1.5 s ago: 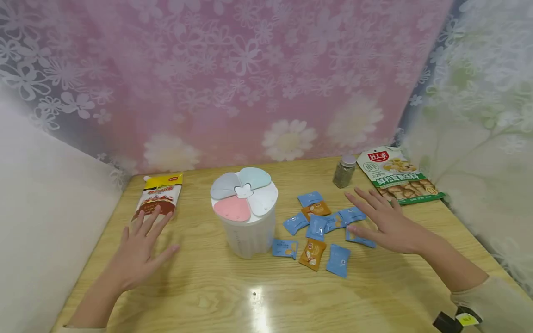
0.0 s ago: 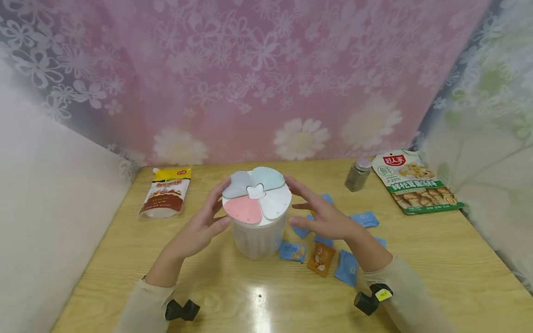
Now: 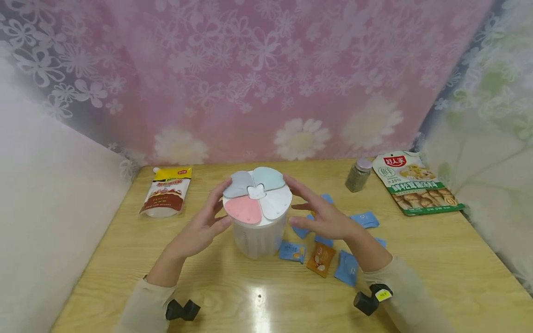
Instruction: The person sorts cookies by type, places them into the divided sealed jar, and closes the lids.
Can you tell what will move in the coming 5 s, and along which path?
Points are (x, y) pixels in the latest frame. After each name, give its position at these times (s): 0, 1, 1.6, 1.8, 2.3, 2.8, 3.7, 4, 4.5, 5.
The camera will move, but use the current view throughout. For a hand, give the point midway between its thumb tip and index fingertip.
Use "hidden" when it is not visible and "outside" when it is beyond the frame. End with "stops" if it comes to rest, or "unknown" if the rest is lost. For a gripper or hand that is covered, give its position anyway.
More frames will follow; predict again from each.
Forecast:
left hand: (237, 198) (249, 192) (261, 200) (260, 197) (253, 186) stops
right hand: (293, 199) (290, 200) (292, 203) (292, 203) (298, 202) (314, 204) (327, 243) (326, 251) (326, 256) (327, 251)

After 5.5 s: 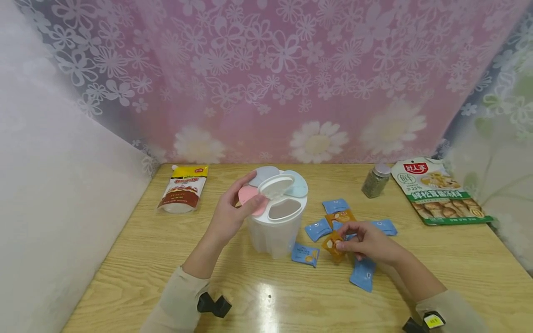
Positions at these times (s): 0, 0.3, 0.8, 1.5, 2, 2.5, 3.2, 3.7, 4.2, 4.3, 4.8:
orange cookie packet: (336, 246) (335, 237) (330, 219) (298, 193) (289, 200) hidden hidden hidden hidden hidden hidden
right hand: (343, 242) (342, 232) (339, 213) (313, 187) (303, 194) (302, 201) (340, 200) (347, 204) (351, 210) (351, 210) (349, 216)

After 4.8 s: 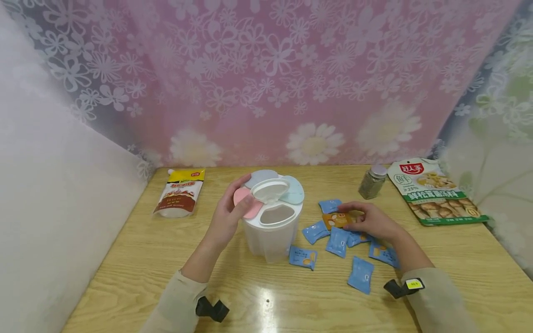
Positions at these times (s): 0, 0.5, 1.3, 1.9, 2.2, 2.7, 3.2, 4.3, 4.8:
orange cookie packet: (339, 220) (345, 215) (343, 200) (338, 196) (327, 198) (297, 197) hidden hidden hidden
left hand: (256, 186) (256, 186) (256, 187) (256, 187) (256, 187) (256, 187) (256, 187) (258, 192) (266, 204)
right hand: (346, 217) (346, 219) (349, 205) (345, 203) (337, 202) (308, 203) (296, 209) (298, 193) (294, 198)

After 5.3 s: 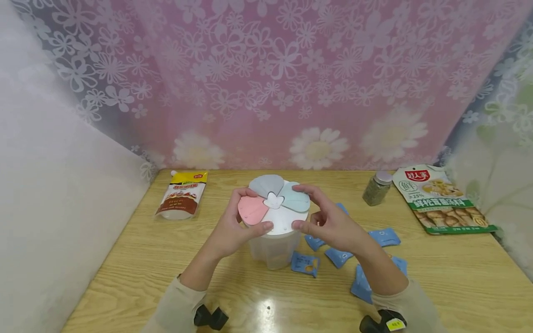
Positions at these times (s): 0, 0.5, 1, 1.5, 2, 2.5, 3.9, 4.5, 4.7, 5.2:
blue cookie packet: (305, 265) (305, 265) (305, 265) (305, 265) (305, 265) (305, 265) (305, 265) (313, 266) (315, 265) (315, 270)
left hand: (269, 209) (263, 202) (257, 198) (272, 216) (267, 203) (263, 198) stops
right hand: (300, 204) (307, 204) (300, 214) (300, 213) (303, 211) (313, 204) (320, 256) (319, 262) (319, 264) (325, 269)

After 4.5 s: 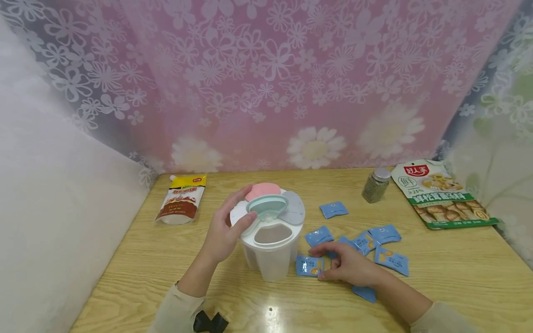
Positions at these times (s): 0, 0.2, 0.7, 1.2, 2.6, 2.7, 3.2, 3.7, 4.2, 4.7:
blue cookie packet: (311, 266) (313, 266) (313, 270) (316, 255) (278, 225) (276, 228) hidden hidden hidden hidden
right hand: (318, 262) (318, 264) (325, 269) (328, 252) (297, 221) (294, 222) (293, 223) (306, 220) (331, 214) (330, 219)

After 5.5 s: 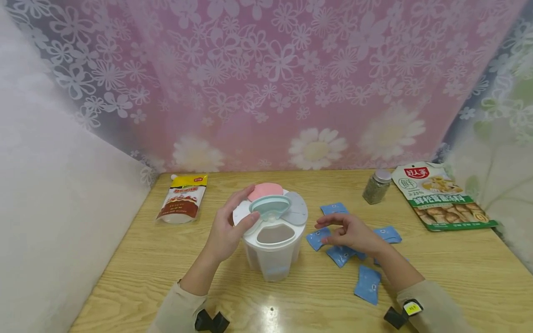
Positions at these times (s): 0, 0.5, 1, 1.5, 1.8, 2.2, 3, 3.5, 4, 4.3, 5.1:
blue cookie packet: (319, 238) (320, 237) (321, 235) (322, 223) (322, 215) (324, 215) (326, 201) (299, 205) (271, 225) hidden hidden
right hand: (326, 231) (324, 235) (324, 234) (325, 222) (331, 216) (332, 215) (339, 205) (316, 213) (296, 225) (303, 222) (328, 205)

